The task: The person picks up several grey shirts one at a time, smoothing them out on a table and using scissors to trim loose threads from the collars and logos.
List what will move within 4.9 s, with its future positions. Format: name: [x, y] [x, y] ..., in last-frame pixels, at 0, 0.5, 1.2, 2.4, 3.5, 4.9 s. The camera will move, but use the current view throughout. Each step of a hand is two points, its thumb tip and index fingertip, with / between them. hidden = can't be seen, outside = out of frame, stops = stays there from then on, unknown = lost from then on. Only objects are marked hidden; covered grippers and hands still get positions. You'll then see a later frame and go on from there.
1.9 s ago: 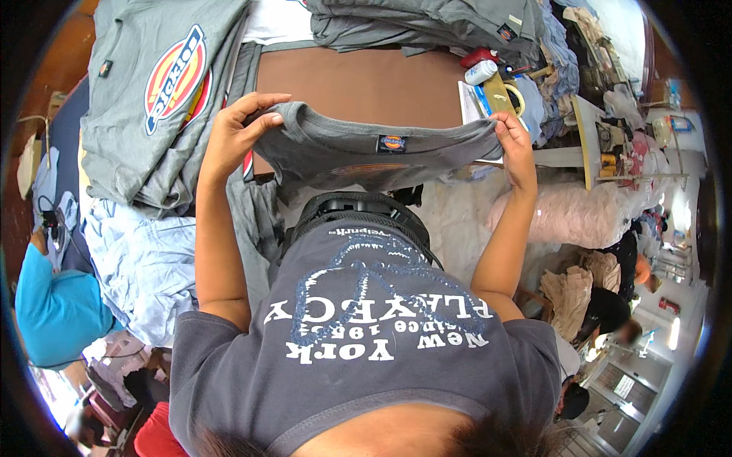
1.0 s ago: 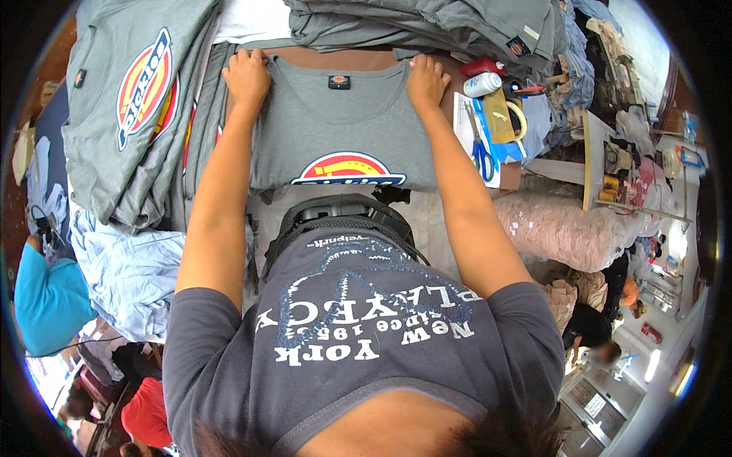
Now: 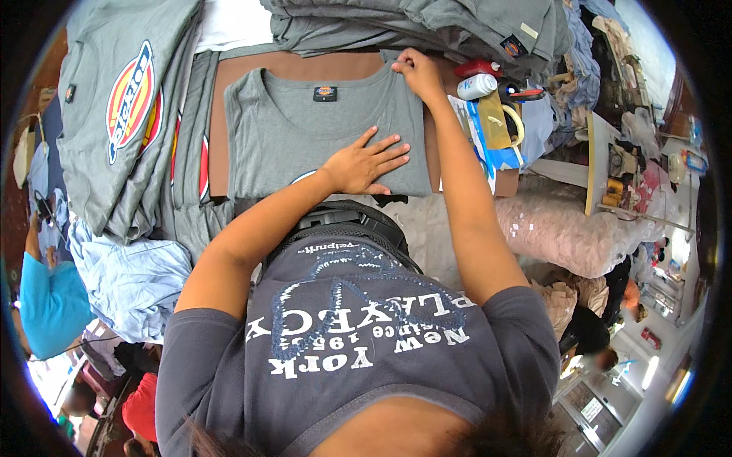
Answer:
left hand: [391, 193]/[408, 159] [386, 199]/[406, 161] [291, 121]/[277, 91] [253, 67]/[247, 66] [263, 68]/[256, 65] [388, 190]/[404, 162]
right hand: [396, 64]/[402, 65] [397, 59]/[402, 57] [365, 116]/[367, 113] [398, 73]/[407, 65] [402, 74]/[406, 68] [404, 81]/[412, 68]

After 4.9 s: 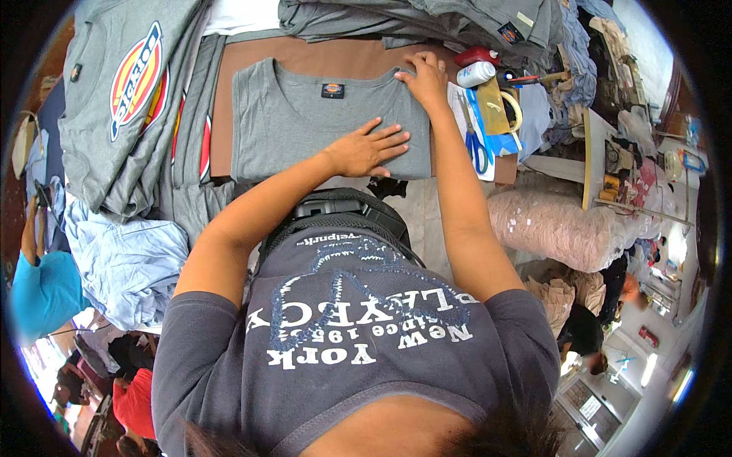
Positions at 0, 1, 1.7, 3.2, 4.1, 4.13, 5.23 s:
grey Dickies sleeveless shirt: [326, 137] [327, 135] [335, 146] [319, 134] [332, 147] stops
right hand: [407, 69]/[415, 57] [401, 45]/[408, 45] [395, 113]/[403, 93] [395, 47]/[406, 48] [390, 89]/[400, 77] [386, 101]/[396, 87] [407, 74]/[409, 64]

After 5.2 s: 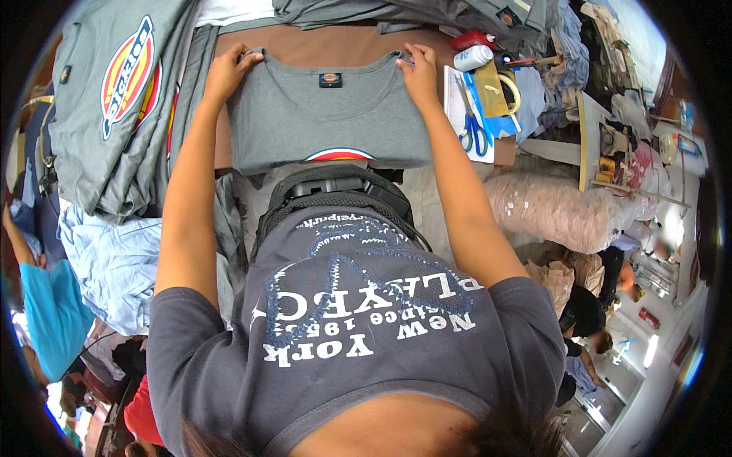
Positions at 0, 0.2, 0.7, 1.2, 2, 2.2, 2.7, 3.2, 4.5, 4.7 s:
grey Dickies sleeveless shirt: [333, 134] [331, 126] [330, 123] [331, 116] [329, 130] [329, 136] [332, 139] [328, 141] [345, 127] [337, 117]
left hand: [262, 58]/[247, 57] [256, 42]/[243, 49] [257, 33]/[242, 39] [254, 17]/[245, 20] [256, 46]/[230, 43] [255, 64]/[226, 73] [237, 75]/[245, 77] [230, 66]/[249, 70] [303, 117]/[322, 68] [362, 187]/[373, 108]
right hand: [402, 59]/[404, 49] [400, 46]/[407, 43] [401, 35]/[407, 34] [412, 19]/[419, 17] [413, 51]/[432, 41] [412, 70]/[435, 70] [437, 78]/[432, 91] [441, 99]/[415, 105] [447, 100]/[380, 68] unknown

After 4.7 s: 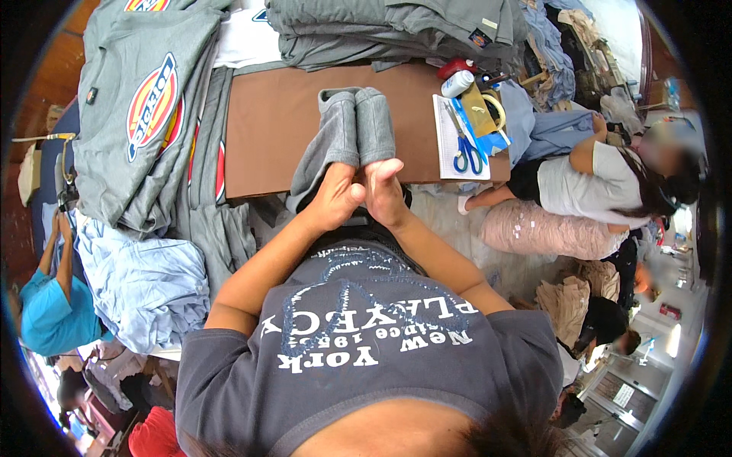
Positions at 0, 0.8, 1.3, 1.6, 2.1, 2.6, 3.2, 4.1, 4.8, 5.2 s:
grey Dickies sleeveless shirt: [340, 139] [353, 195] [328, 160] [333, 165] [334, 170] [333, 158] [333, 150] outside [323, 173] [309, 138]
left hand: [363, 192]/[370, 133] [168, 213]/[178, 183] [243, 93]/[253, 98] [250, 97]/[252, 106] [271, 99]/[255, 93] [258, 75]/[255, 75] [238, 57]/[237, 60] [49, 331]/[27, 299] [161, 96]/[191, 95] [193, 164]/[193, 166]

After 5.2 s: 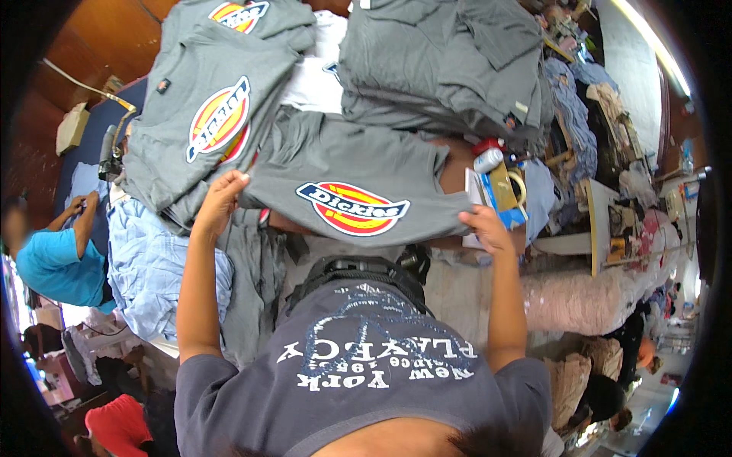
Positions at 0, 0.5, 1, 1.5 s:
grey Dickies sleeveless shirt: [355, 189] [298, 158] [156, 6] [220, 26]
left hand: [249, 183]/[248, 184] [117, 174]/[101, 135] unknown
right hand: [463, 219]/[455, 210] [522, 106]/[517, 56] outside [297, 68]/[305, 54]

